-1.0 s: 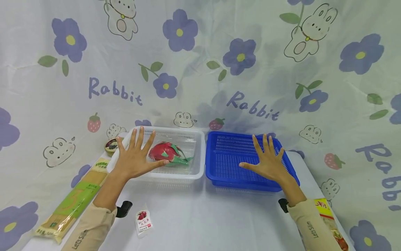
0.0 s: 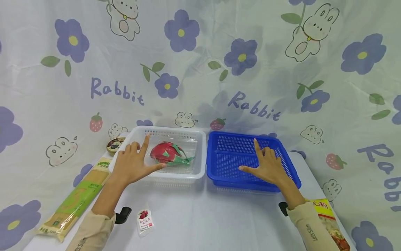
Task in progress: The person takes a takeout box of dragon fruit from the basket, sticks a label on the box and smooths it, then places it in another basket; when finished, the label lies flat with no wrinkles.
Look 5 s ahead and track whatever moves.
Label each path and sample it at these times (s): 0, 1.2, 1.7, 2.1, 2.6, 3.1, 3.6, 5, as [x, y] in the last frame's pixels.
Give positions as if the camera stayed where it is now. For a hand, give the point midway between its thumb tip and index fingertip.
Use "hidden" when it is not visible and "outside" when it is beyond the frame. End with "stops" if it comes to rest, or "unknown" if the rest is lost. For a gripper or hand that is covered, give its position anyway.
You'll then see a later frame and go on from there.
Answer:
left hand: [150, 151] [132, 157] [123, 161] [118, 162] stops
right hand: [247, 155] [228, 156] [219, 156] [213, 156] [209, 156] [204, 156] [200, 155] [189, 155]

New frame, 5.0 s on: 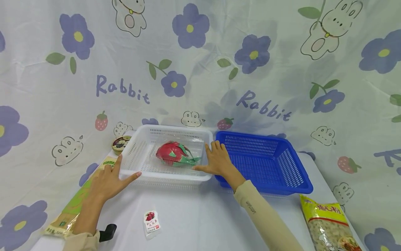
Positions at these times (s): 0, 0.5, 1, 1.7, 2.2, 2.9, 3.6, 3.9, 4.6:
clear plastic box of dragon fruit: [177, 153] [177, 153] [177, 153] [167, 153] [165, 152] stops
right hand: [196, 156] [195, 159] [193, 158] [183, 158] [180, 157] [176, 157] [175, 155] [175, 153] [179, 145]

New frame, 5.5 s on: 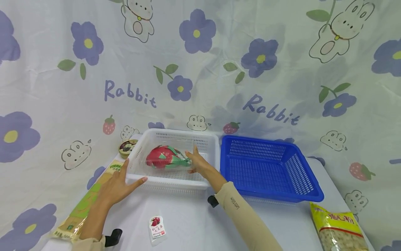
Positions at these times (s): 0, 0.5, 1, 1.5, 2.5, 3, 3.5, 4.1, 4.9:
clear plastic box of dragon fruit: [168, 156] [169, 155] [170, 154] [172, 155] [174, 155] [174, 155] [176, 153] [177, 152] [182, 158]
left hand: [129, 170] [129, 171] [129, 170] [128, 170] [142, 155] [146, 155] [148, 153] [148, 152] [152, 158]
right hand: [187, 149] [189, 150] [191, 149] [193, 149] [196, 149] [197, 149] [200, 148] [201, 148] [203, 160]

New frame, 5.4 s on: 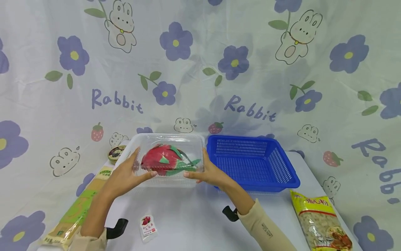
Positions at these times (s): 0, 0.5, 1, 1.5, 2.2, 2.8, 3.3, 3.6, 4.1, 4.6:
clear plastic box of dragon fruit: [170, 158] [174, 165] [179, 175] [182, 183] [185, 189] [188, 196] [186, 203] [187, 206] [188, 210] [189, 213]
left hand: [141, 161] [144, 166] [149, 177] [152, 185] [155, 191] [159, 200] [157, 207] [157, 211] [158, 215] [160, 217]
right hand: [187, 157] [193, 165] [202, 178] [207, 186] [211, 193] [215, 201] [213, 207] [213, 209] [215, 216] [216, 219]

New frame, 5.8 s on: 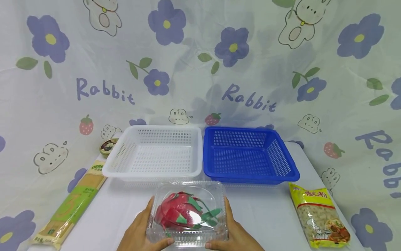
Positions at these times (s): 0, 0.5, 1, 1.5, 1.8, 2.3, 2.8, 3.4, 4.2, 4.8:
clear plastic box of dragon fruit: [187, 213] [189, 211] [190, 210] [192, 209] [193, 208] [194, 208] [195, 208] stops
left hand: [159, 218] [161, 216] [163, 214] [165, 213] [166, 213] [166, 213] [167, 213] [169, 216] [140, 214] [135, 234]
right hand: [215, 220] [216, 217] [216, 214] [217, 214] [217, 212] [217, 211] [217, 213] [220, 214] [223, 216] [226, 219]

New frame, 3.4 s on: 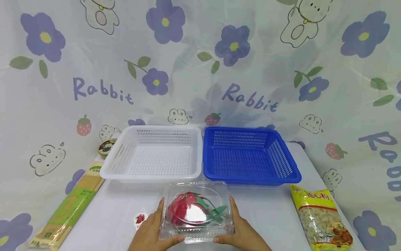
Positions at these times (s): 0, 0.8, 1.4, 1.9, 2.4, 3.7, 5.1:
white dragon fruit label sticker: [140, 222] [140, 222] [142, 224] [140, 225] [138, 226] [162, 214] [195, 214]
left hand: [168, 219] [139, 217] [133, 237] unknown
right hand: [221, 217] [223, 218] [226, 222] [230, 224] [231, 225] [212, 216] [184, 223]

